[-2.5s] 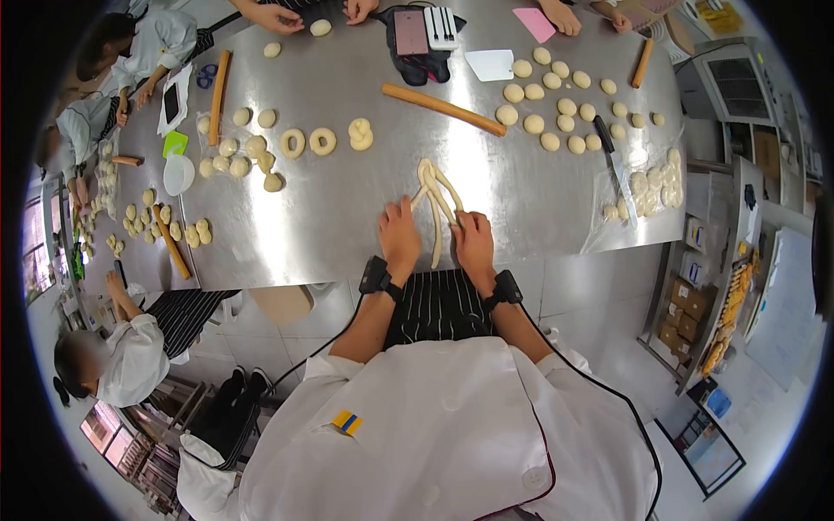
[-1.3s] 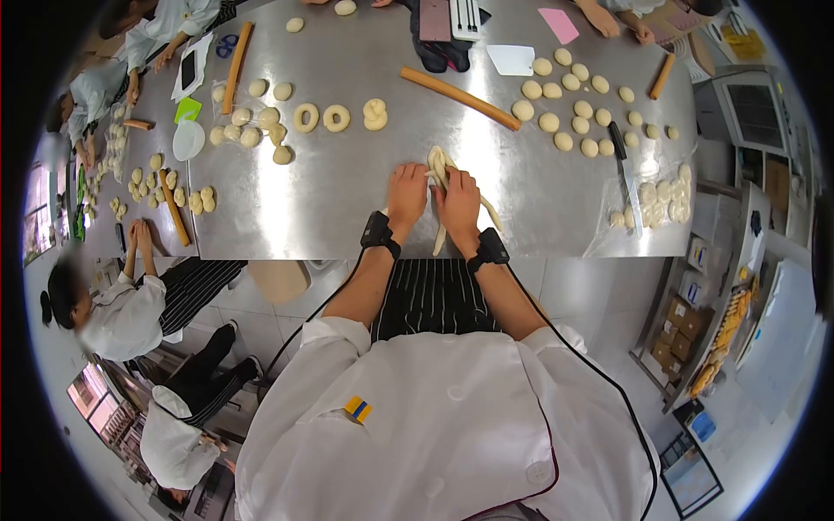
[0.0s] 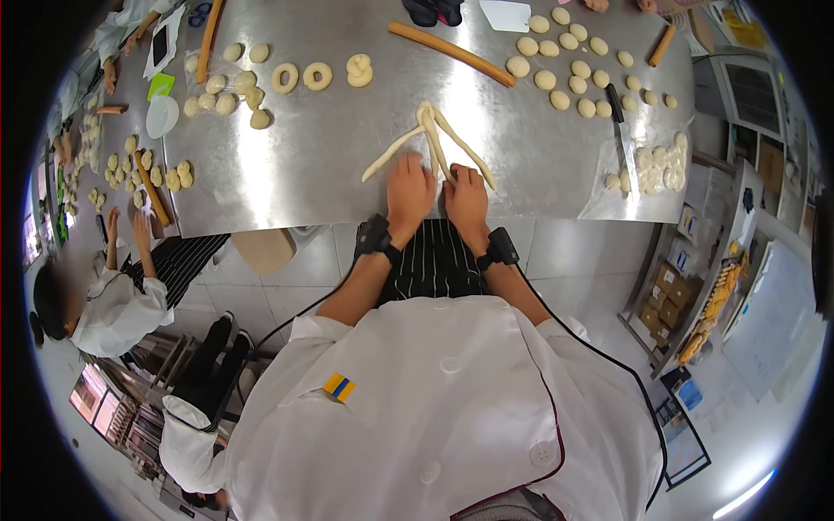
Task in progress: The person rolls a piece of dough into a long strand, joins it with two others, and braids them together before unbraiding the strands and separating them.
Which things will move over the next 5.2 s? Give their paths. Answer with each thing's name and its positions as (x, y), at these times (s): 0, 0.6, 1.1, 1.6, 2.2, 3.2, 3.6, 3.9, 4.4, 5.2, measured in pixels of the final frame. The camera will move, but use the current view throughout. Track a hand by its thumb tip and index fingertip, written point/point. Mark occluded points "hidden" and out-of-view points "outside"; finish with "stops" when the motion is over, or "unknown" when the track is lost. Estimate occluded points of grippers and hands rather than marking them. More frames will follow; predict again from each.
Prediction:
left hand: (425, 169)/(415, 152) (439, 205)/(435, 194) (410, 139)/(410, 123) (388, 165)/(387, 148) (400, 166)/(394, 146) (430, 199)/(421, 182) (429, 154)/(430, 153) (440, 150)/(438, 143) (435, 159)/(437, 147) (426, 192)/(417, 165)
right hand: (448, 182)/(454, 168) (472, 180)/(475, 169) (423, 148)/(428, 140) (433, 155)/(442, 145) (476, 162)/(480, 152) (459, 156)/(455, 162) (437, 170)/(434, 170) (432, 174)/(432, 166) (435, 183)/(436, 172) (432, 188)/(431, 174)

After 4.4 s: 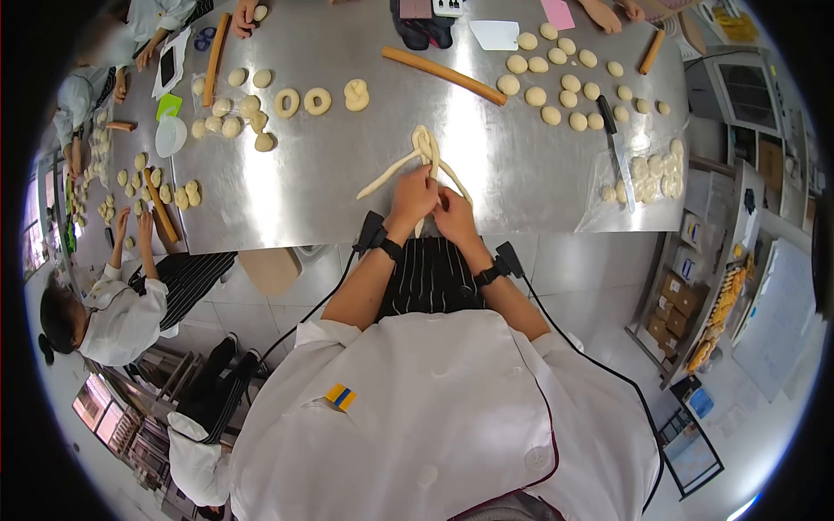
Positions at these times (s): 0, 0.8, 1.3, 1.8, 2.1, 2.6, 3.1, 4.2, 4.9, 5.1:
left hand: (431, 179)/(433, 167) (424, 211)/(414, 185) (416, 193)/(404, 178) (434, 164)/(427, 160) (430, 160)/(425, 156) (434, 163)/(425, 156) (422, 211)/(413, 201) (426, 208)/(424, 204) (403, 194)/(399, 183) (402, 197)/(398, 184)
right hand: (432, 202)/(433, 192) (429, 207)/(428, 194) (419, 202)/(419, 190) (447, 171)/(449, 159) (449, 173)/(450, 164) (462, 188)/(460, 170) (469, 198)/(464, 177) (420, 189)/(413, 192) (438, 188)/(436, 185) (438, 191)/(439, 187)

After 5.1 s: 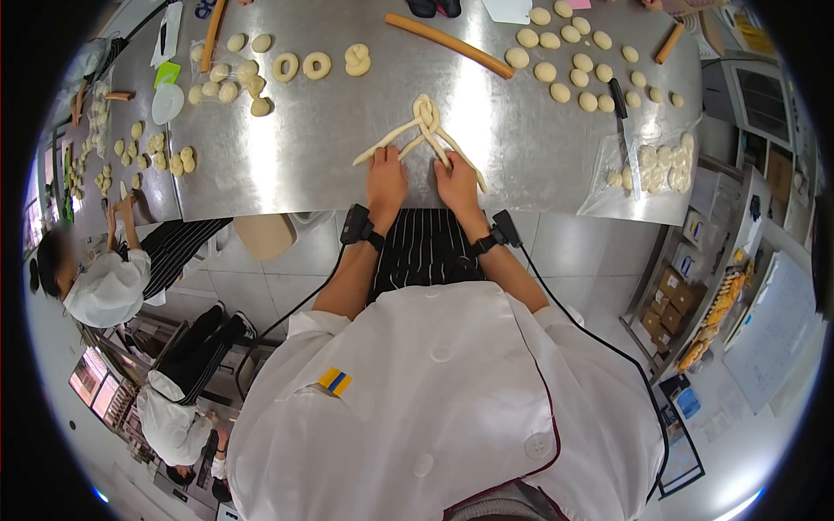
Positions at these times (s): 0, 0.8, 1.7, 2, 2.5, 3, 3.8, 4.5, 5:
left hand: (400, 165)/(396, 152) (375, 154)/(377, 144) (409, 174)/(407, 161) (427, 182)/(425, 168) (382, 169)/(373, 152) (397, 158)/(394, 145) (448, 167)/(434, 166) (426, 173)/(414, 165) (425, 171)/(419, 165)
right hand: (437, 161)/(438, 158) (387, 154)/(409, 140) (397, 143)/(398, 131) (388, 145)/(391, 133) (395, 165)/(391, 152) (459, 157)/(460, 142) (456, 176)/(457, 161) (446, 169)/(452, 156) (440, 140)/(446, 131)

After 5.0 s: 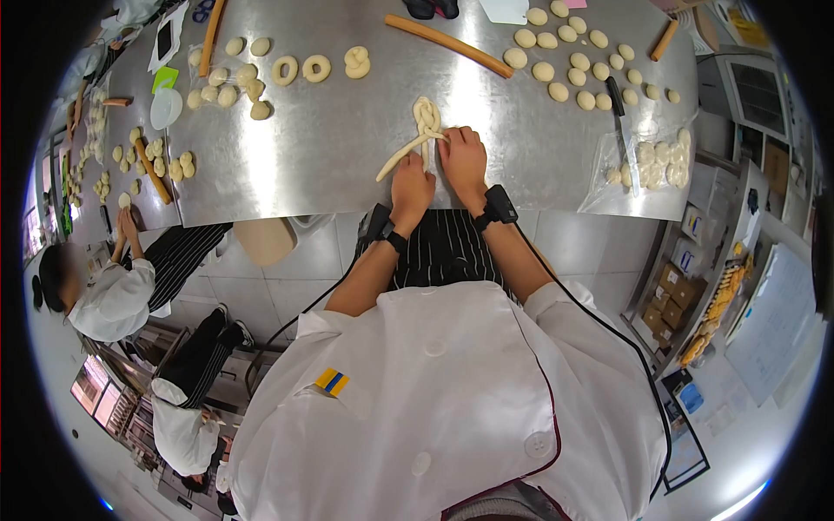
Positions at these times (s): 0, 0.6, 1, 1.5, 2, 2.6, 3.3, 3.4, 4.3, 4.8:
left hand: (426, 173)/(421, 166) (447, 159)/(441, 154) (454, 158)/(444, 160) (445, 162)/(454, 154) (435, 163)/(436, 161) (425, 178)/(417, 171) (418, 183)/(411, 165) (413, 185)/(406, 164) (416, 192)/(410, 171) (425, 180)/(421, 175)
right hand: (441, 141)/(447, 132) (468, 160)/(471, 147) (476, 158)/(477, 152) (445, 161)/(443, 163) (428, 180)/(429, 169) (438, 169)/(440, 163) (463, 159)/(459, 142) (465, 158)/(460, 141) (474, 162)/(471, 147) (432, 176)/(430, 171)

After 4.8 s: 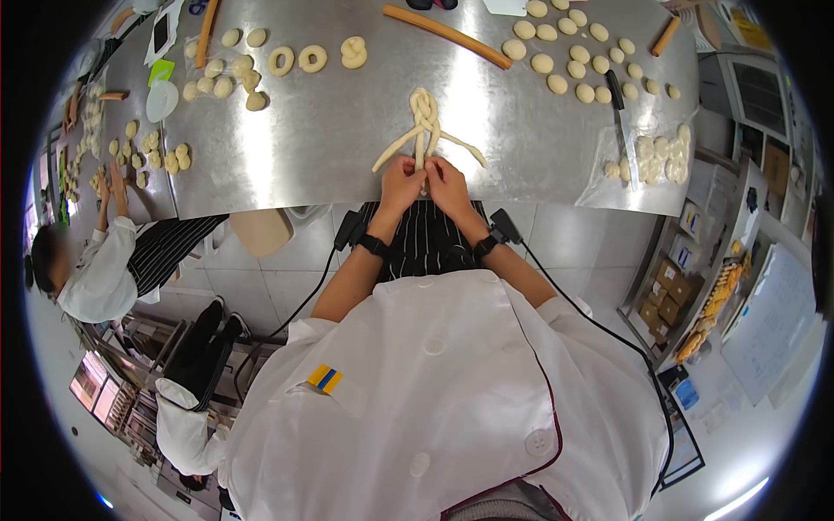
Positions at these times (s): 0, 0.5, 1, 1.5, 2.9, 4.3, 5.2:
left hand: (422, 171)/(417, 165) (427, 168)/(418, 155) (406, 163)/(404, 154) (402, 169)/(401, 156) (411, 159)/(409, 147) (383, 165)/(385, 150) (412, 192)/(408, 178)
right hand: (428, 167)/(427, 161) (427, 152)/(423, 153) (433, 155)/(432, 153) (444, 153)/(446, 147) (439, 146)/(437, 131) (405, 169)/(395, 159) (405, 167)/(393, 158)

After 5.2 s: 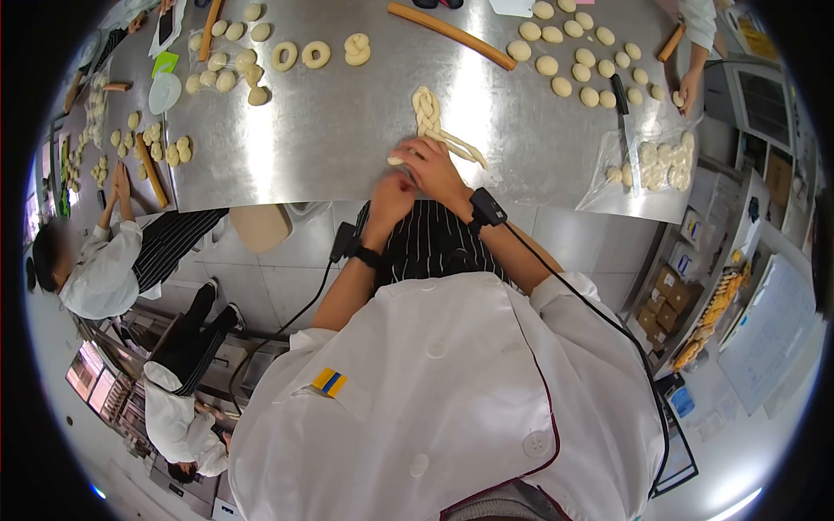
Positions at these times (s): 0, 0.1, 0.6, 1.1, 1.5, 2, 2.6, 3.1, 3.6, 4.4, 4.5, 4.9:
left hand: (413, 191)/(409, 178) (395, 175)/(386, 157) (413, 169)/(411, 156) (411, 167)/(408, 150) (447, 173)/(443, 164) (448, 175)/(445, 160) (464, 148)/(459, 156) (459, 159)/(452, 164) (441, 166)/(425, 168) (432, 174)/(414, 167) stops
right hand: (406, 166)/(394, 157) (416, 173)/(406, 160) (438, 169)/(441, 156) (461, 161)/(467, 148) (477, 154)/(474, 142) (474, 151)/(474, 140) (469, 145)/(466, 141) (464, 143)/(462, 146) (444, 160)/(445, 163) (436, 165)/(437, 162) (435, 167)/(437, 165) (430, 171)/(433, 167)

